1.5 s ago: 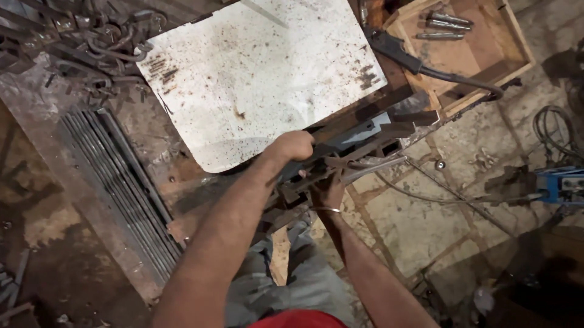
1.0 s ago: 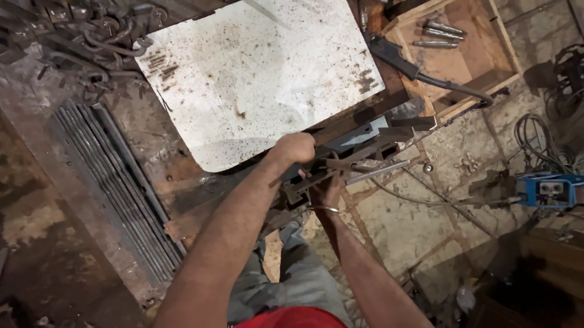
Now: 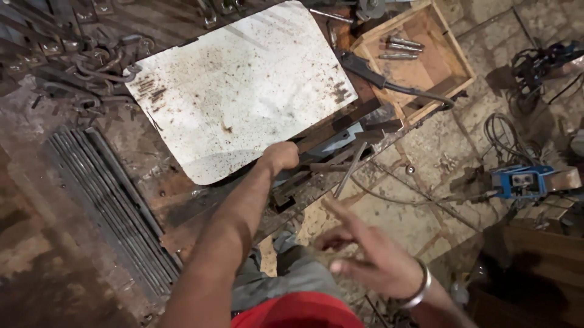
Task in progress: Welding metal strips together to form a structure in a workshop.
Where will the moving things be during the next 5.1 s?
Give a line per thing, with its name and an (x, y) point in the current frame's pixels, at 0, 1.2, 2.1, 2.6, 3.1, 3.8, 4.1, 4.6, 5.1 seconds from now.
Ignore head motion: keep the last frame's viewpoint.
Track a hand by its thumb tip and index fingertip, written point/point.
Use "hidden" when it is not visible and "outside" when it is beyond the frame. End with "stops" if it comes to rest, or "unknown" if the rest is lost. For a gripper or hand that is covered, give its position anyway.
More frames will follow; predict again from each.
steel T-handle clamp screw: (350, 169) (341, 170) (317, 169) (305, 183) (353, 165) stops
short shiny steel pin: (398, 56) (398, 56) (398, 56) (398, 56) (385, 60) (419, 114) (407, 123) (390, 125) (391, 125)
left hand: (291, 160)/(294, 158) (289, 164)/(287, 164) (313, 164)/(289, 161) (314, 182)/(294, 162) (413, 174)/(392, 174) (410, 150)/(393, 148) (409, 138)/(395, 131) (397, 126)/(375, 124) (399, 121)/(378, 123)
right hand: (329, 235)/(341, 180) (346, 191)/(353, 171) (368, 155)/(373, 170) (423, 82)/(424, 82) (396, 61)/(390, 56) (417, 118)/(409, 108) (399, 127)/(391, 119) (403, 107)/(394, 99) (412, 104)/(404, 95)

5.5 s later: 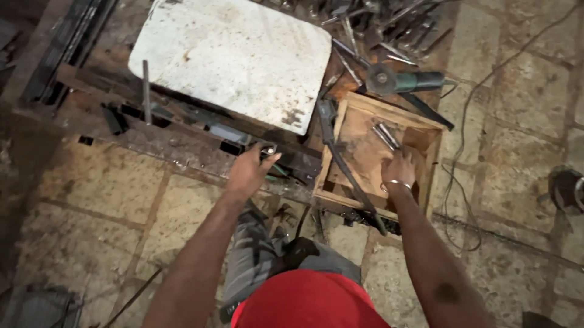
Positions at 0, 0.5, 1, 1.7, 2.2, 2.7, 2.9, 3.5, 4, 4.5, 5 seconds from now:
black MIG welding torch: (327, 118) (327, 118) (327, 118) (327, 118) (327, 118) (327, 118) (327, 118) (327, 118) (327, 118) (337, 113) (366, 228)
folded triangular metal bracket: hidden hidden hidden (307, 193) (298, 162) (273, 152) (273, 152) (264, 154) (268, 151) stops
left hand: (278, 155)/(263, 146) (281, 153)/(265, 143) (279, 155)/(267, 143) (281, 156)/(269, 145) (280, 155)/(269, 144) (281, 159)/(267, 137) (279, 159)/(264, 134) (274, 165)/(263, 132) (281, 159)/(256, 142) (278, 164)/(263, 141) (269, 169)/(270, 132)
right hand: (384, 157)/(395, 153) (302, 185)/(309, 179) (251, 179)/(248, 161) (316, 200)/(315, 186) (310, 164)/(310, 147) (285, 157)/(276, 144) (282, 159)/(272, 143) (275, 163)/(265, 146) (311, 130)/(335, 111) (333, 135)/(349, 119) (340, 229)/(368, 223)

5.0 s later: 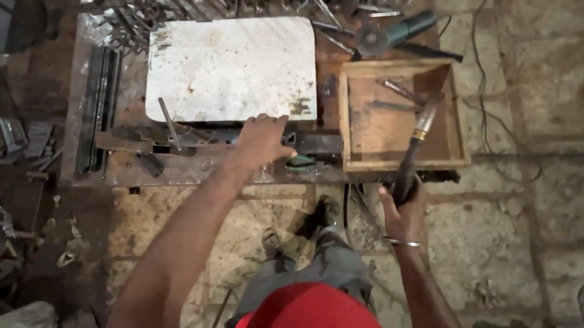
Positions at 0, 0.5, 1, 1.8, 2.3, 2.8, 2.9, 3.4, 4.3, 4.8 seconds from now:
black MIG welding torch: (404, 178) (344, 224) (311, 199) (304, 197) (305, 195) (307, 195) (306, 193) (306, 195) (378, 246) (417, 171)
left hand: (294, 154)/(283, 121) (293, 151)/(287, 139) (295, 150)/(299, 123) (292, 150)/(299, 125) (294, 149)/(300, 126) (295, 148)/(299, 129) (294, 148)/(299, 129) (296, 149)/(299, 132) (285, 213)/(284, 184) (260, 230)/(259, 222)
right hand: (379, 187)/(406, 173) (334, 230)/(338, 232) (306, 207)/(313, 205) (300, 199)/(300, 210) (300, 198)/(301, 210) (300, 198)/(301, 209) (300, 198)/(301, 207) (298, 198)/(301, 209) (406, 254)/(374, 231) (482, 206)/(382, 156)

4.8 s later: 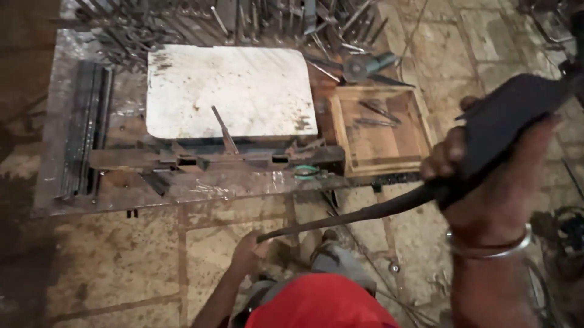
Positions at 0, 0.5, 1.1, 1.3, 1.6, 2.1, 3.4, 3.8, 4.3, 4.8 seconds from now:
black MIG welding torch: (506, 123) (438, 58) (332, 99) (323, 102) (316, 109) (312, 101) (321, 103) (327, 106) (334, 114) (338, 121)
folded triangular metal bracket: (310, 148) (312, 145) (314, 141) (314, 144) (315, 145) (315, 144) (314, 146) (314, 146) (311, 151) (293, 174)
left hand: (272, 242)/(268, 236) (293, 234)/(289, 234) (326, 157)/(300, 154) (323, 156)/(302, 153) (323, 159)/(303, 150) (320, 156)/(304, 150) (317, 156)/(303, 153) (317, 153)/(303, 153) (315, 159)/(305, 160) (306, 188)/(303, 192)
right hand: (560, 130)/(464, 125) (439, 38)/(416, 67) (327, 95)/(342, 102) (320, 99)/(341, 99) (313, 105)/(327, 109) (305, 103)/(327, 96) (314, 104)/(336, 98) (322, 107)/(339, 111) (330, 112)/(346, 120) (338, 117)/(347, 131)

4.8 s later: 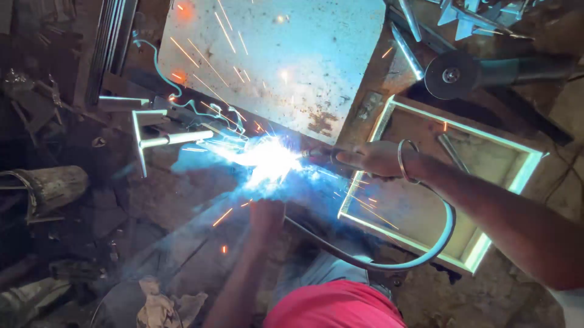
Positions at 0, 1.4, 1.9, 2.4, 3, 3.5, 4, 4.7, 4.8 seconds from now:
black MIG welding torch: (345, 159) (345, 181) (345, 188) (342, 192) (339, 198) (331, 212) (323, 221) (316, 214) (316, 214)
folded triangular metal bracket: (268, 184) (272, 179) (273, 179) (272, 178) (273, 176) (275, 173) (281, 165) stops
left hand: (283, 200)/(281, 201) (285, 186)/(280, 174) (285, 185)/(278, 174) (285, 184)/(278, 170) (283, 185)/(282, 171) (288, 182)/(279, 168) (238, 228)/(255, 205) (227, 237)/(220, 221) (228, 237)/(221, 221)
right hand: (339, 158)/(356, 173) (341, 181)/(355, 201) (340, 187)/(351, 204) (338, 195)/(345, 203) (336, 200)/(337, 207) (325, 212)/(334, 233) (317, 218)/(324, 236) (313, 217)/(321, 221) (312, 219)/(320, 222)

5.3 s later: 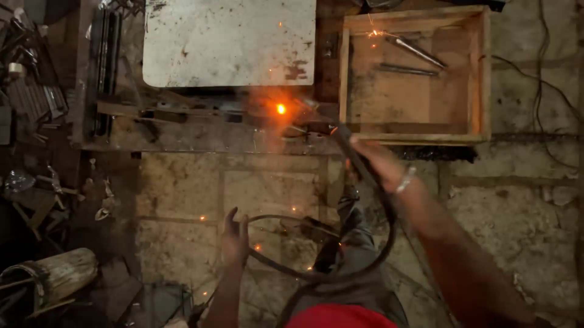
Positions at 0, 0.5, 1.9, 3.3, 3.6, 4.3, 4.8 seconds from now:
black MIG welding torch: (351, 149) (474, 115) (305, 180) (287, 164) (286, 163) (285, 168) (282, 162)
left hand: (245, 217)/(235, 207) (283, 197)/(272, 186) (279, 171)/(291, 179) (273, 147)/(282, 147) (271, 148)/(281, 145) (274, 154)/(278, 145) (267, 146)/(276, 142)
right hand: (353, 139)/(349, 159) (470, 106)/(444, 114) (303, 198)/(323, 179) (270, 177)/(293, 167) (272, 176)/(294, 169) (277, 182)/(298, 170) (279, 174)/(294, 167)

